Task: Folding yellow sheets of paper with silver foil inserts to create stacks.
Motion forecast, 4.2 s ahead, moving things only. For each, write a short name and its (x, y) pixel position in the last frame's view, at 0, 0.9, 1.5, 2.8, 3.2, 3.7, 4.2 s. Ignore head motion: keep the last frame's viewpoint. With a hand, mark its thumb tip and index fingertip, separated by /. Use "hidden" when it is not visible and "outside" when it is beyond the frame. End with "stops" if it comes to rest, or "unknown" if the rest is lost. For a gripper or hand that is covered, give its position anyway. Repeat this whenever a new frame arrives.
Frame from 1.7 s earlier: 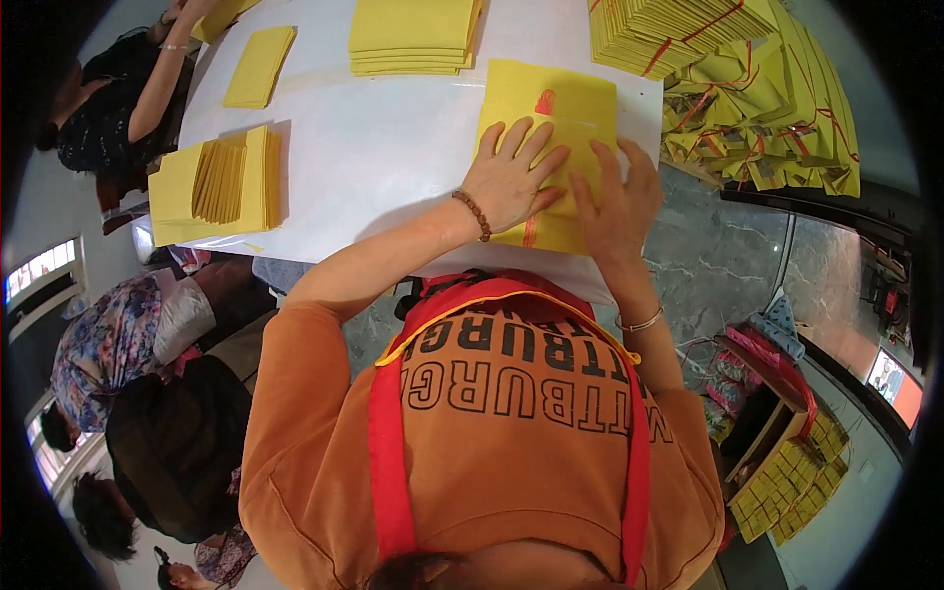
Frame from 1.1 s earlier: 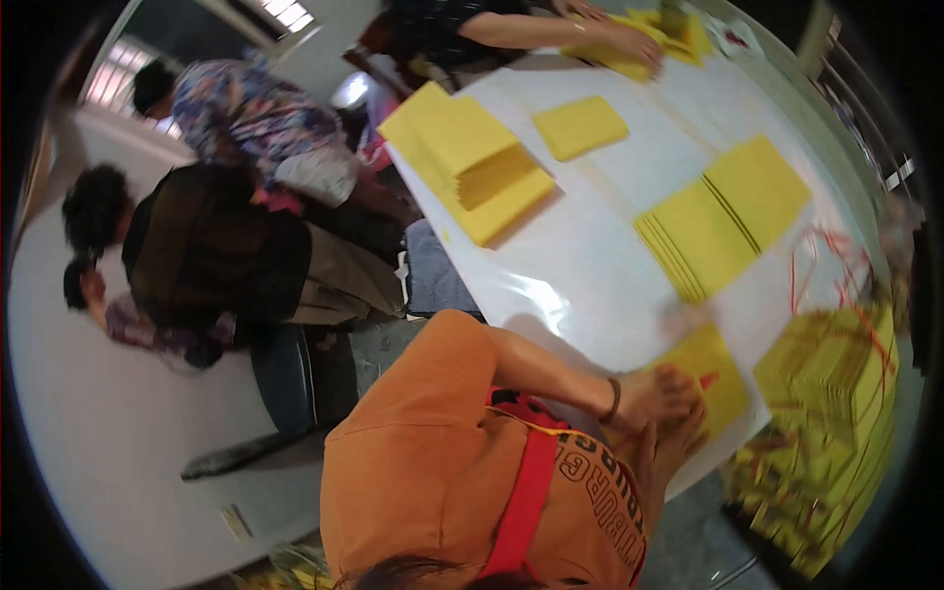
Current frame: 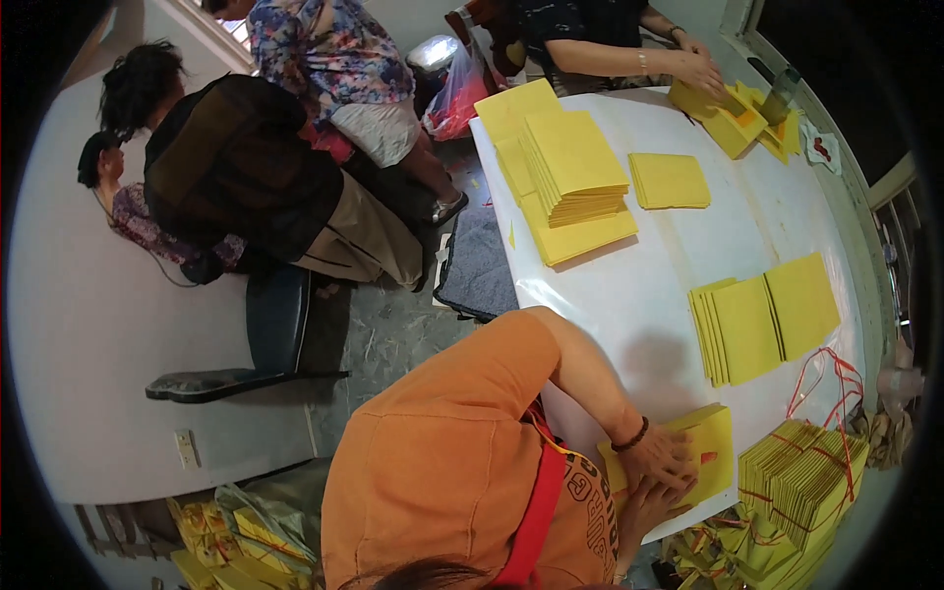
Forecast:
folded yellow paper: (667, 462) (679, 485) (740, 331) hidden hidden hidden hidden
stack of folded yellow papers: (736, 330) (736, 330) (736, 330) (720, 317) (689, 318) (697, 312) (700, 307)
left hand: (636, 497)/(676, 487) (654, 475)/(682, 476) (725, 320)/(747, 335) (700, 296)/(712, 260) (654, 316)/(687, 253) (662, 314)/(687, 244) (657, 302)/(690, 276)
right hand: (649, 474)/(685, 468) (694, 538)/(710, 522) (671, 509)/(691, 506) (723, 350)/(734, 350) (668, 368)/(726, 331) (683, 350)/(723, 330) (681, 351)/(709, 326)

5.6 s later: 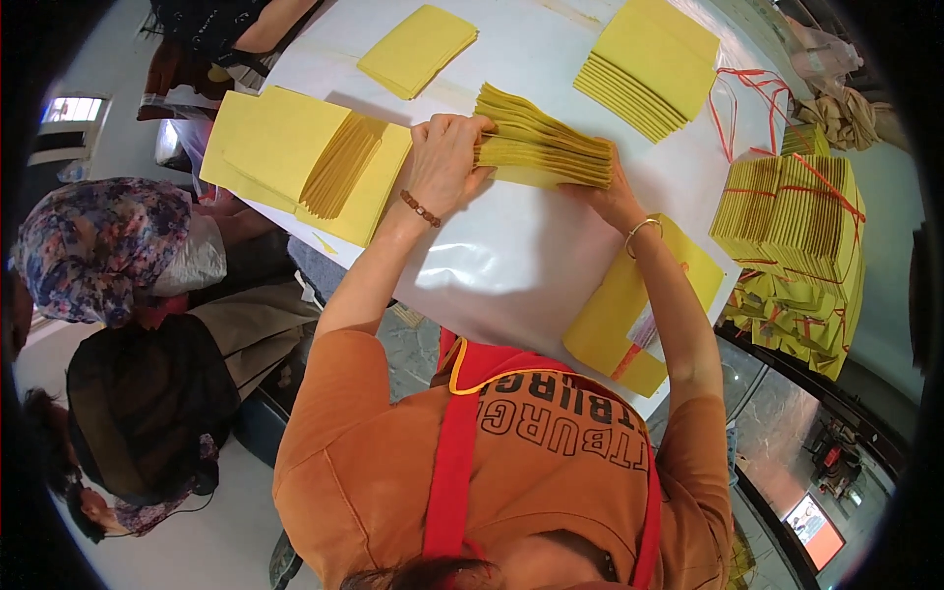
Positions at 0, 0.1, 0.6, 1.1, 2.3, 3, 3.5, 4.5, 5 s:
stack of folded yellow papers: (543, 142) (541, 142) (539, 141) (541, 136) (545, 139) (603, 133) (605, 133) (619, 158) (619, 158)
left hand: (490, 168)/(494, 128) (488, 168)/(489, 127) (480, 166)/(472, 135) (511, 157)/(473, 81) (512, 167)/(499, 118) (579, 116)/(559, 111) (579, 117)/(537, 76) (597, 134)/(594, 129) (647, 252)/(652, 242)
right hand: (563, 187)/(569, 149) (562, 187)/(568, 149) (563, 185)/(569, 146) (563, 180)/(573, 142) (564, 183)/(574, 136) (646, 138)/(634, 143) (647, 145)/(668, 148) (734, 264)/(735, 238) (655, 345)/(662, 333)

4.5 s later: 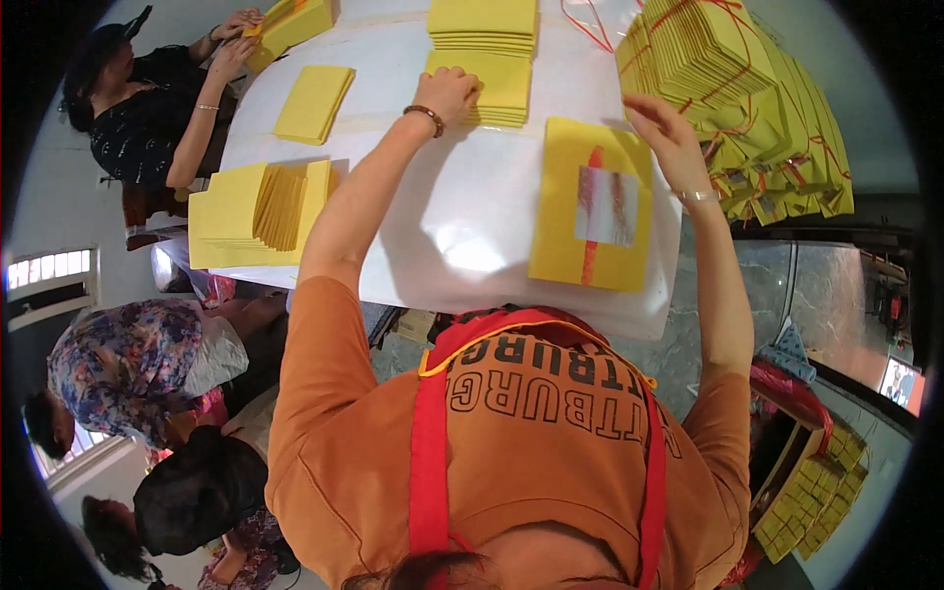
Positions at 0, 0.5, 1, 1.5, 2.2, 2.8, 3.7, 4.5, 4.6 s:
left hand: (475, 93)/(473, 90) (551, 154)/(553, 145) (562, 278)/(577, 249) (570, 256)/(563, 252) (558, 246)/(553, 247) (552, 222)/(551, 230) (514, 229)/(558, 203) (539, 234)/(536, 228) (544, 218)/(539, 217)
right hand: (632, 115)/(622, 96) (623, 243)/(622, 227) (618, 241)/(616, 231) (638, 225)/(623, 235) (650, 219)/(622, 229) (612, 242)/(615, 216) (616, 245)/(621, 231) (616, 255)/(616, 243) (622, 239)/(623, 227)

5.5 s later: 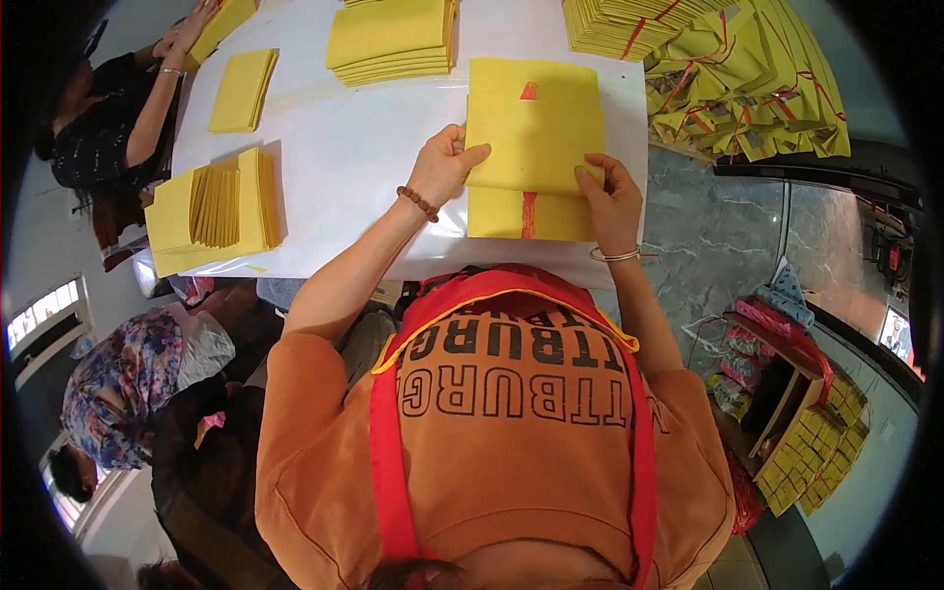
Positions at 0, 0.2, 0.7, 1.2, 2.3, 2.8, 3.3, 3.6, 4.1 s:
yellow paper with silver foil: (534, 147) (533, 148) (532, 152) (537, 158) (549, 132) (398, 29) (398, 28) (389, 25) (389, 25)
left hand: (488, 149)/(479, 149) (479, 144)/(468, 134) (544, 177)/(558, 140) (535, 176)/(541, 129) (500, 153)/(527, 124) (370, 48)/(391, 24) (395, 60)/(395, 31) (396, 61)/(400, 34) (390, 55)/(398, 31)
right hand: (580, 171)/(586, 159) (579, 172)/(585, 160) (574, 178)/(584, 162) (539, 179)/(552, 136) (619, 155)/(629, 122) (575, 184)/(580, 157) (567, 186)/(571, 164) stops

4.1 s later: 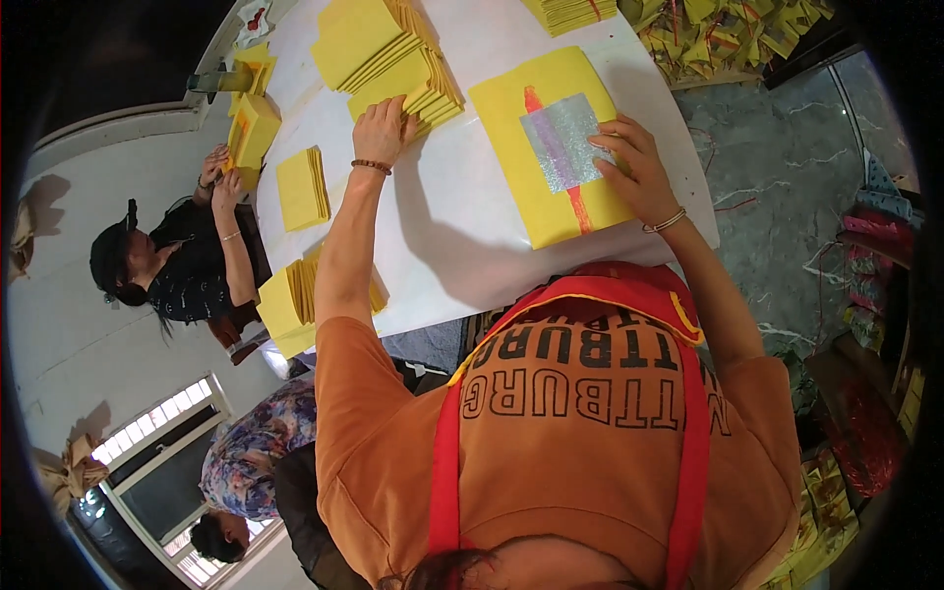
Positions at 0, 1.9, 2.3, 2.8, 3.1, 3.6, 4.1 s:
left hand: (407, 116)/(401, 94) (418, 127)/(434, 89) (428, 117)/(418, 79) (565, 235)/(569, 208) (557, 221)/(555, 215) (541, 203)/(541, 204) (532, 192)/(537, 198)
right hand: (600, 164)/(594, 143) (601, 164)/(595, 142) (601, 166)/(595, 145) (602, 160)/(600, 151) (629, 126)/(610, 159) (638, 126)/(598, 147) (607, 179)/(591, 140)

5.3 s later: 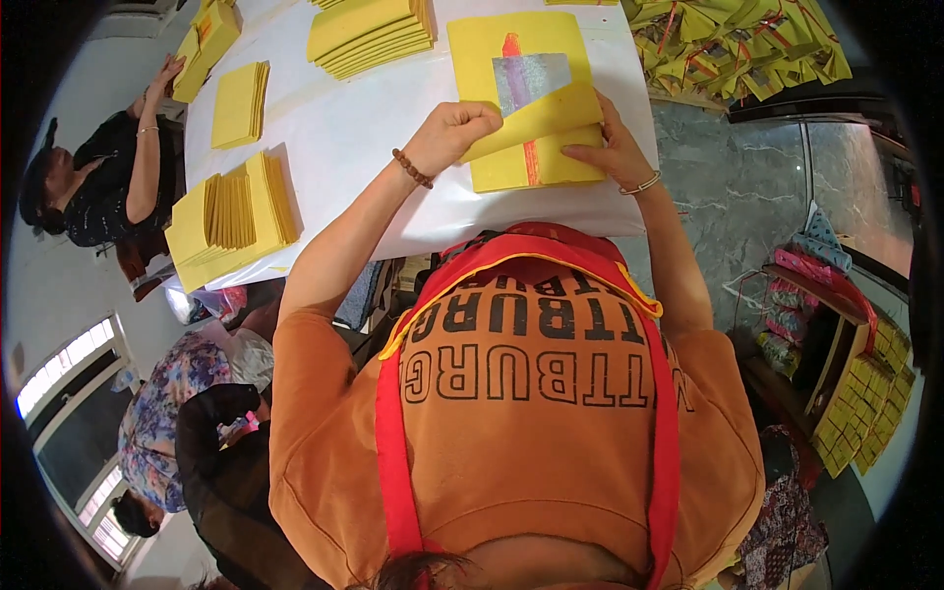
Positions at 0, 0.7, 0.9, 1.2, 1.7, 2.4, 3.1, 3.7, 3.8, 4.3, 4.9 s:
yellow paper with silver foil: (525, 97) (526, 97) (527, 88) (527, 75) (528, 91) (541, 121) stops
left hand: (495, 123)/(501, 137) (500, 107)/(508, 117) (498, 81)/(502, 97) (500, 53)/(493, 75) (442, 142)/(485, 89) (498, 162)/(494, 155) (489, 123)/(493, 125) (505, 119)/(488, 81) (554, 139)/(561, 93) (545, 158)/(552, 116) (551, 165)/(544, 103)
right hand: (566, 151)/(574, 91) (572, 144)/(576, 86) (571, 138)/(585, 78) (565, 136)/(582, 74) (582, 134)/(580, 112) (587, 179)/(583, 162) (583, 120)/(586, 101) (581, 116)/(589, 99) (581, 116)/(588, 100) (537, 147)/(535, 94) (541, 134)/(541, 88)

